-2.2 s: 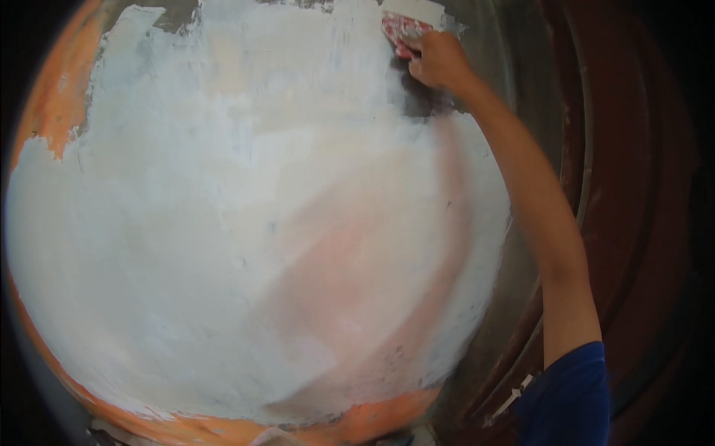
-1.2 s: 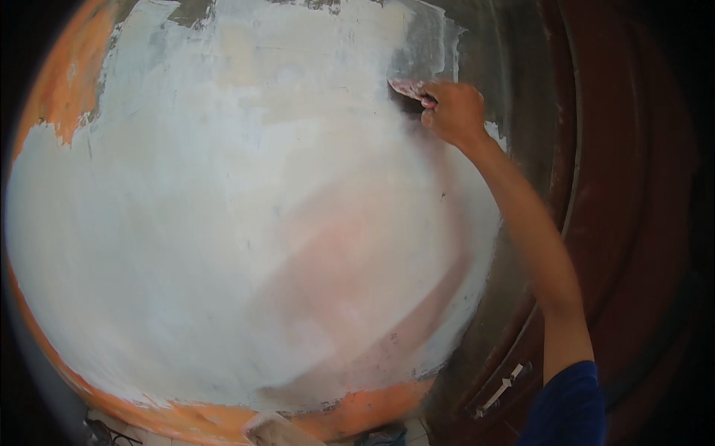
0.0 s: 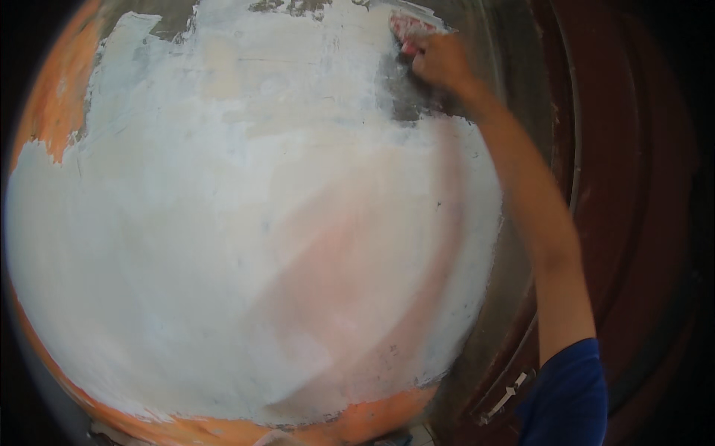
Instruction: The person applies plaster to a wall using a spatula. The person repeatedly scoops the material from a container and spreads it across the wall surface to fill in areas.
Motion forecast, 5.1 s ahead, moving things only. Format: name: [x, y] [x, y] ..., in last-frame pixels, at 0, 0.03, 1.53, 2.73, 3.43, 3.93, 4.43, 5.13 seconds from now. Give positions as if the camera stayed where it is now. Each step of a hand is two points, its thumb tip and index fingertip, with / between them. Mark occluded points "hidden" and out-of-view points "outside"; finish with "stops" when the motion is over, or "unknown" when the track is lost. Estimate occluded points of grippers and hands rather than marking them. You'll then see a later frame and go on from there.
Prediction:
red plaster spatula: [411, 29] [405, 38] [397, 120] [403, 69] [380, 108] [399, 65] [407, 122] [421, 148]
rectangular plastic plaster container: [277, 440] [278, 441] outside outside [274, 445] outside outside outside
left hand: outside outside outside outside outside/[267, 445] outside outside outside
right hand: [419, 59]/[406, 38] [416, 72]/[402, 51] [420, 131]/[404, 109] [421, 94]/[413, 71] [393, 150]/[382, 118] [410, 99]/[397, 69] [429, 143]/[413, 112] [435, 166]/[423, 140]

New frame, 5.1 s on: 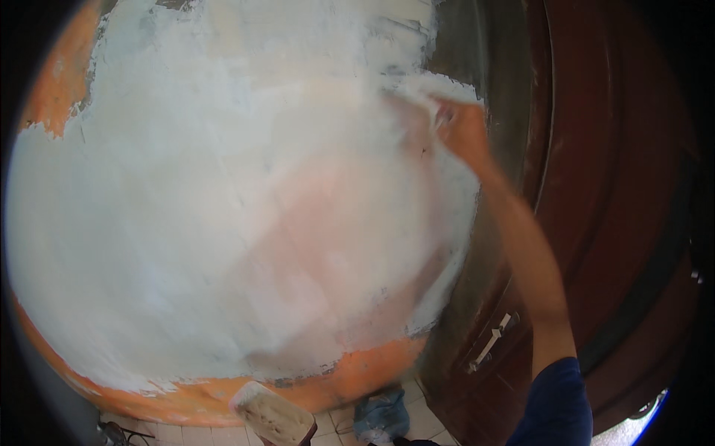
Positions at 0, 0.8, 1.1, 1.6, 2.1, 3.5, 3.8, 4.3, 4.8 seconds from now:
red plaster spatula: [422, 99] [423, 39] [401, 45] [397, 36] [412, 44] outside [383, 93] [382, 55] [395, 64]
rectangular plastic plaster container: [274, 414] [290, 405] [291, 405] [290, 403] [280, 412] [273, 402] [270, 411] [269, 405] [267, 405]
left hand: [257, 427]/[265, 413] [273, 420]/[279, 404] [279, 424]/[284, 408] [276, 420]/[281, 404] [267, 426]/[274, 412] [265, 427]/[269, 413] [259, 437]/[265, 421] [263, 427]/[268, 412] [261, 428]/[269, 411]
right hand: [435, 116]/[424, 92] [448, 56]/[434, 39] [420, 58]/[411, 43] [417, 63]/[404, 41] [426, 68]/[417, 46] [433, 20]/outside [394, 124]/[383, 97] [399, 87]/[385, 62] [413, 89]/[402, 66]

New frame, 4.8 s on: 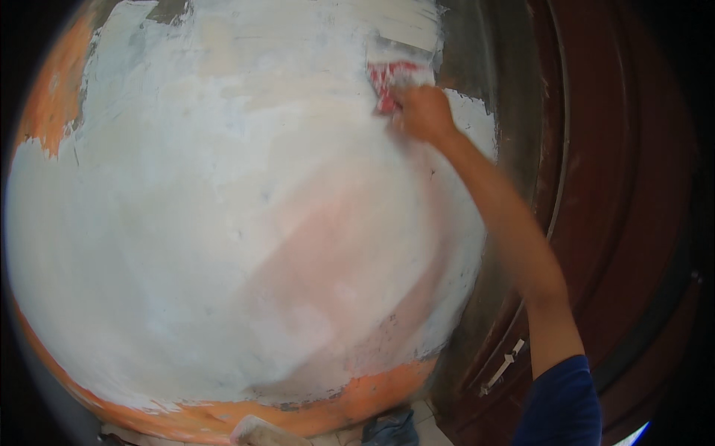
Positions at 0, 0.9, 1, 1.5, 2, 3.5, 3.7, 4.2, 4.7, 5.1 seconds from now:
red plaster spatula: [392, 81] [422, 46] [401, 56] [414, 60] [410, 57] [400, 116] [434, 39] [381, 134] [379, 143] [426, 31]
rectangular plastic plaster container: [267, 434] [268, 439] [266, 438] [265, 441] [261, 445] [258, 435] [261, 432] [257, 442] [251, 440] [250, 429]
left hand: outside/[270, 439] outside outside outside outside outside/[257, 442] outside/[256, 444] outside outside outside
right hand: [412, 108]/[400, 84] [432, 69]/[425, 47] [410, 80]/[407, 60] [428, 85]/[424, 69] [424, 85]/[419, 66] [415, 130]/[411, 115] [441, 58]/[438, 42] [406, 143]/[390, 118] [400, 164]/[390, 148] [437, 56]/[433, 48]

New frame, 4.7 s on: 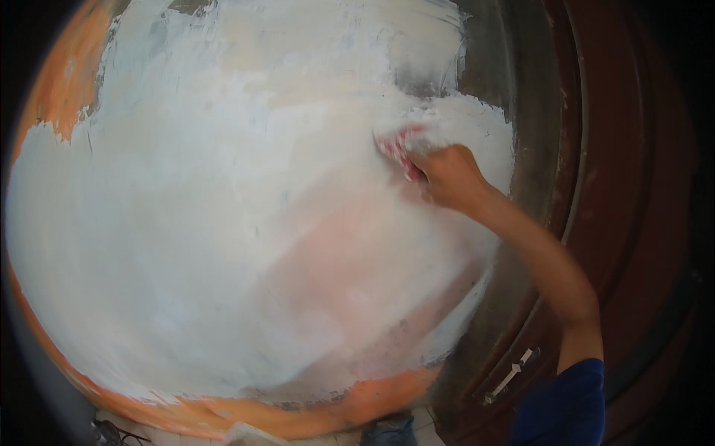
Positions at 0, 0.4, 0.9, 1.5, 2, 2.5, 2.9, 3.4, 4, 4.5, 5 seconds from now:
red plaster spatula: [403, 147] [452, 37] [452, 27] outside outside [457, 34] [434, 190] [406, 398] [448, 82] [427, 150] [412, 127]
rectangular plastic plaster container: [252, 437] [253, 426] [274, 422] [257, 423] [255, 425] [270, 425] [277, 433] [357, 428] [356, 421] [333, 420] [329, 424]
left hand: outside outside/[263, 444] outside/[279, 436] outside/[267, 445] outside/[267, 443] outside/[279, 443] outside/[279, 442] [327, 430]/[340, 415] [329, 430]/[346, 418] [306, 428]/[322, 411] [302, 436]/[318, 418]
right hand: [424, 169]/[415, 152] [462, 63]/[459, 54] [458, 57]/[456, 48] [450, 19]/[448, 13] outside [464, 56]/[460, 45] [449, 204]/[444, 191] [426, 393]/[416, 382] [457, 114]/[448, 83] [449, 166]/[436, 141] [430, 157]/[419, 134]

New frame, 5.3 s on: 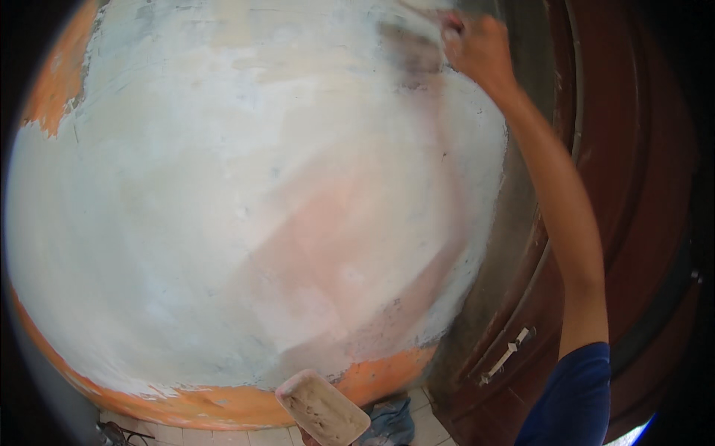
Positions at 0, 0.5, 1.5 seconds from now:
red plaster spatula: [431, 16] [398, 127] [430, 0]
right hand: [444, 38]/[434, 22] [410, 159]/[395, 130] [429, 18]/outside

